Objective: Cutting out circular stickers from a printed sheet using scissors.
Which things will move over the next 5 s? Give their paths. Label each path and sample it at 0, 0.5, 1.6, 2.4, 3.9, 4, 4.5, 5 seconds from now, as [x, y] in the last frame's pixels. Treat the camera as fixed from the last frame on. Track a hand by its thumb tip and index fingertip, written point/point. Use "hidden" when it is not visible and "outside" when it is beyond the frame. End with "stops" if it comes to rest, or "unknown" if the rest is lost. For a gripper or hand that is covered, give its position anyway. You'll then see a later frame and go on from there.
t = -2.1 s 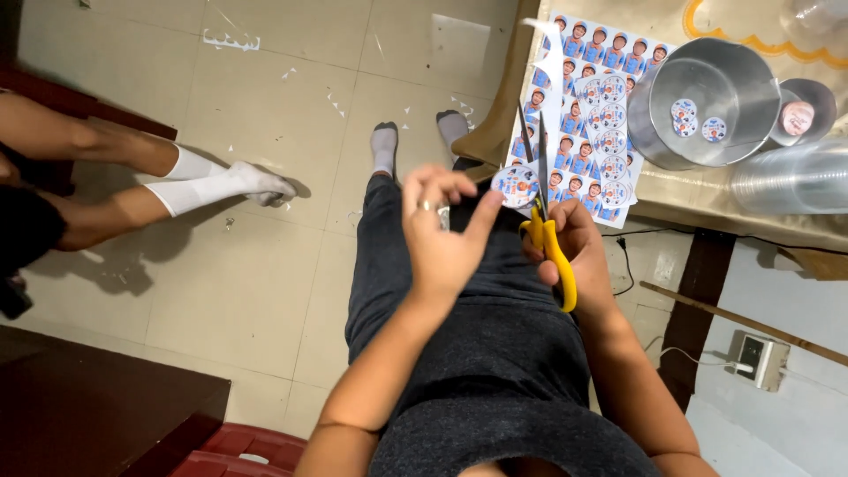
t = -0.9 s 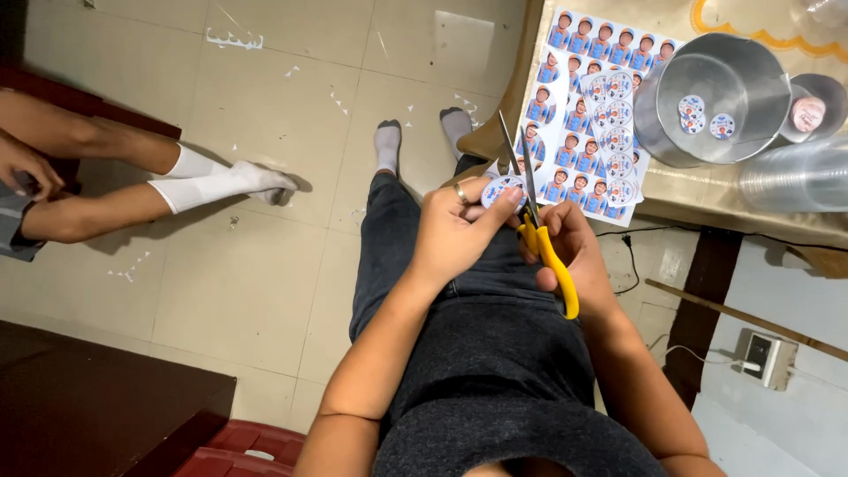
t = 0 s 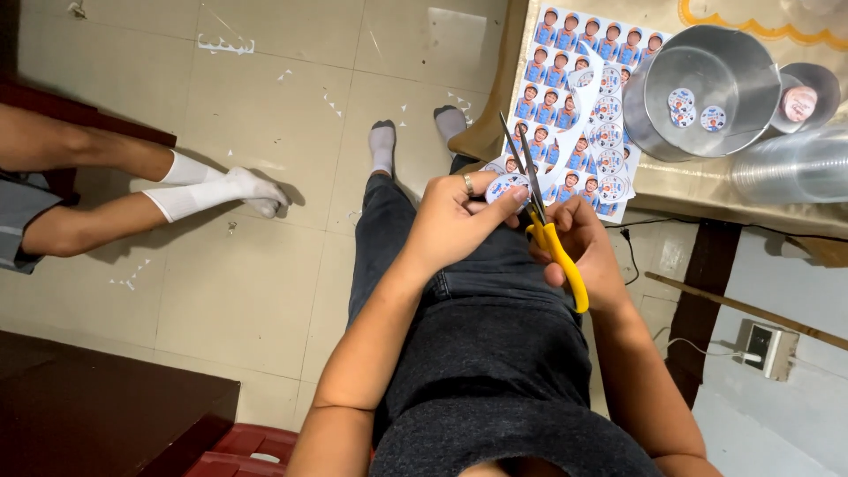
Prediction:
yellow-handled scissors: [545, 223] [559, 218] [599, 165] [594, 162] [567, 150] stops
round printed sticker: [509, 189] [525, 184] [561, 141] [552, 157] [682, 135] [711, 120] [717, 115] [717, 115]
curved white paper offcut: [582, 117] [610, 121] [654, 90] hidden hidden hidden hidden hidden
left hand: [519, 193]/[523, 196] [538, 188]/[540, 189] [576, 142]/[570, 150] [561, 151]/[555, 165] [494, 199]/[497, 221] [492, 201]/[495, 222] [491, 214]/[491, 223] [494, 239]/[488, 236]
right hand: [560, 275]/[567, 228] [570, 269]/[580, 224] [596, 210]/[625, 180] [581, 205]/[610, 186] [702, 148]/[709, 142] [731, 128]/[736, 130] [538, 219]/[549, 216] [519, 173]/[573, 140]

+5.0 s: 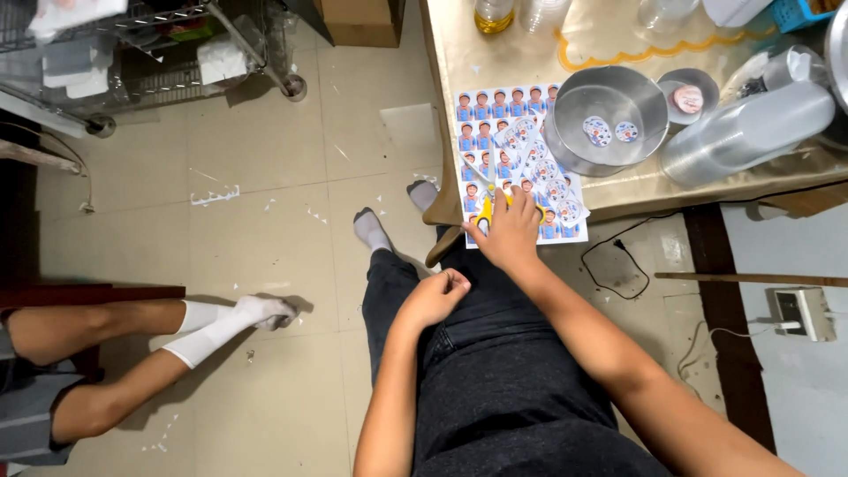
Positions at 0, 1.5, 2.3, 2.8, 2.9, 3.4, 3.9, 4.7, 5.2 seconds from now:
yellow-handled scissors: [492, 195] [489, 212] [486, 218] [486, 218] [486, 218] [486, 218] [486, 218] [486, 218] [478, 231]
left hand: [467, 284]/[462, 284] [498, 219]/[496, 202] [478, 227]/[460, 206] [434, 252]/[437, 253] [436, 256]/[438, 257] [466, 283]/[455, 270] [460, 338]/[466, 316] [448, 272]/[444, 258] [463, 203]/[471, 194]
right hand: [467, 225]/[499, 188] [512, 213]/[514, 199] [513, 211]/[512, 201] [515, 208]/[516, 199] [515, 209]/[515, 200] [516, 210]/[514, 200] [515, 208]/[516, 200] [493, 251]/[495, 236] [492, 251]/[496, 232]

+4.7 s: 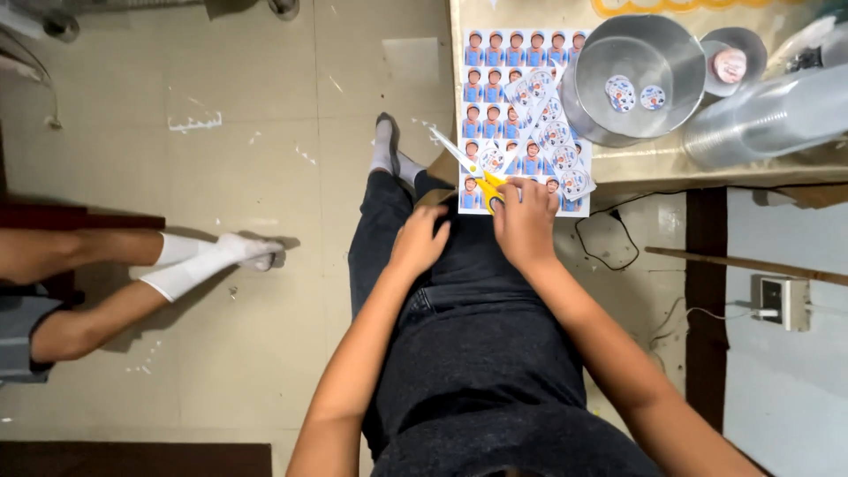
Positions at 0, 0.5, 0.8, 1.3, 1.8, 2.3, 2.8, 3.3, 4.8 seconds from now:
yellow-handled scissors: [481, 176] [484, 183] [488, 225] [555, 271] [578, 168] [559, 144] [520, 164] [448, 250] [447, 235]
square paper piece with round sticker: [493, 158] [493, 158] [504, 135] [498, 126] [487, 153] [496, 201] [424, 192] [371, 188] [402, 208]
left hand: [446, 225]/[443, 209] [471, 150]/[481, 140] [496, 139]/[497, 134] [483, 161]/[483, 154] [472, 163]/[477, 167] [454, 226]/[454, 224] [433, 197]/[433, 179] [392, 188]/[391, 179] [425, 207]/[426, 212]
right hand: [497, 207]/[501, 190] [496, 206]/[503, 186] [506, 252]/[510, 226] [560, 307]/[552, 262] [526, 210]/[559, 179] [516, 192]/[537, 153] [486, 234]/[522, 159] [450, 306]/[448, 243] [470, 301]/[445, 229]

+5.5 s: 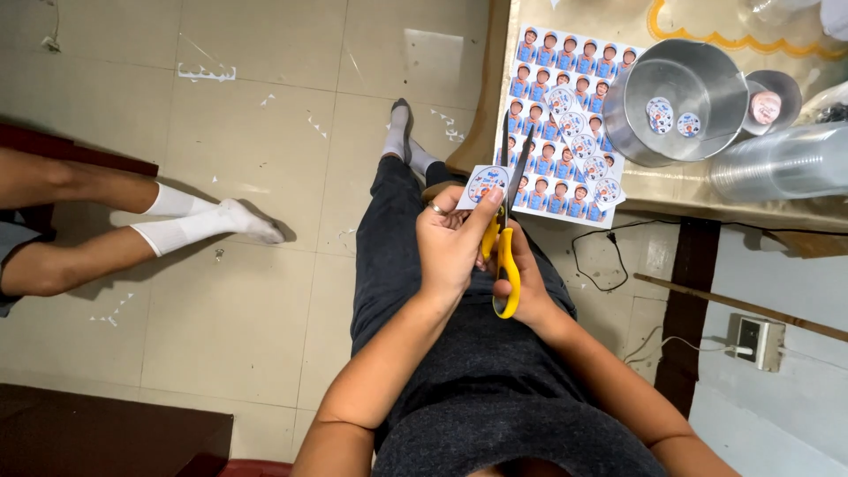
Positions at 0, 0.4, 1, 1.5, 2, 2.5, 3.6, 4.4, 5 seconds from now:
right hand: [507, 291]/[489, 219] [505, 293]/[490, 218] [505, 289]/[493, 218] [511, 294]/[496, 220] [506, 291]/[491, 223] [520, 293]/[495, 226] [511, 295]/[491, 231] [529, 296]/[495, 230] [537, 296]/[503, 230]

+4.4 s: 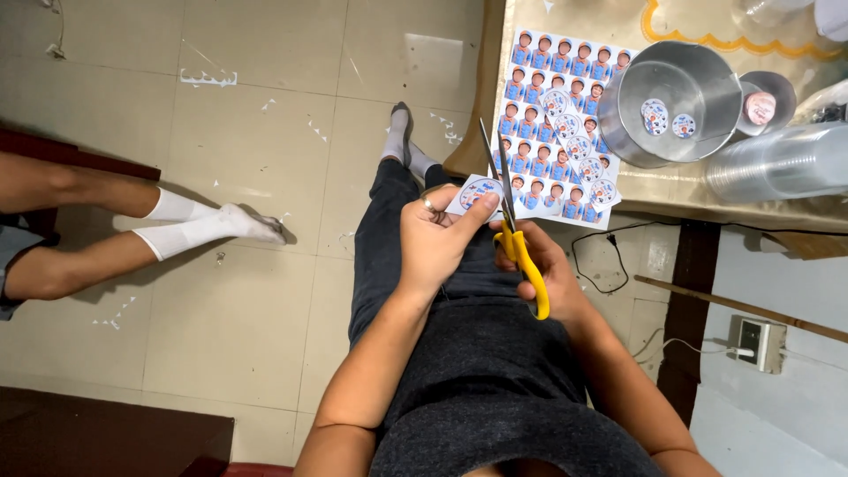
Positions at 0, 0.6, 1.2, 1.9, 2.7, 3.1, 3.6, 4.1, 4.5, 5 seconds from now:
yellow-handled scissors: [511, 228] [517, 229] [519, 229] [514, 216] [511, 242] [516, 252] [517, 247] [505, 225] [511, 224] [515, 222]
square paper piece with round sticker: [478, 196] [478, 199] [477, 199] [477, 177] [432, 164] [435, 167] [443, 174] [456, 181] [471, 188] [478, 194]
left hand: [489, 199]/[491, 200] [489, 201]/[488, 207] [489, 204]/[489, 205] [489, 184]/[493, 174] [440, 170]/[444, 161] [446, 170]/[452, 162] [456, 180]/[456, 170] [469, 187]/[476, 185] [482, 196]/[485, 209] [490, 202]/[493, 215]
right hand: [527, 295]/[494, 230] [535, 295]/[502, 230] [539, 297]/[504, 232] [506, 281]/[498, 217] [557, 291]/[490, 263] [564, 299]/[494, 280] [570, 295]/[495, 274] [539, 275]/[483, 245] [546, 276]/[488, 242] [550, 287]/[491, 233]

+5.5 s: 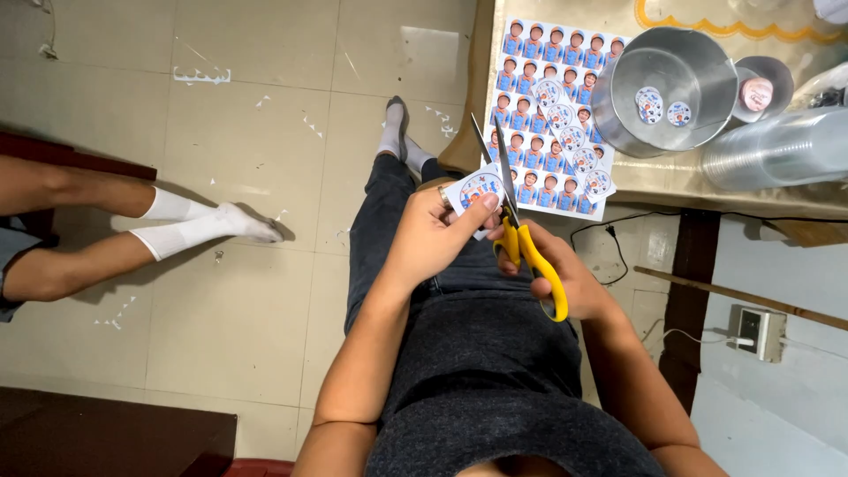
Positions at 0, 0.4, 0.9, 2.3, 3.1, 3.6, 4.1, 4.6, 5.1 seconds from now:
square paper piece with round sticker: [477, 192] [476, 193] [479, 180] [484, 183] [480, 187] [480, 190] [478, 190] [481, 171] [489, 168]
left hand: [488, 201]/[490, 213] [487, 202]/[489, 207] [473, 184]/[481, 185] [482, 186]/[491, 188] [490, 189]/[490, 185] [492, 192]/[491, 186] [491, 194]/[490, 187] [466, 170]/[436, 166] [505, 204]/[509, 188]
right hand: [544, 292]/[492, 237] [537, 294]/[498, 244] [526, 291]/[499, 238] [530, 289]/[499, 226] [531, 283]/[494, 222] [529, 288]/[497, 225] [525, 288]/[499, 228] [504, 263]/[499, 214] [517, 268]/[511, 213]

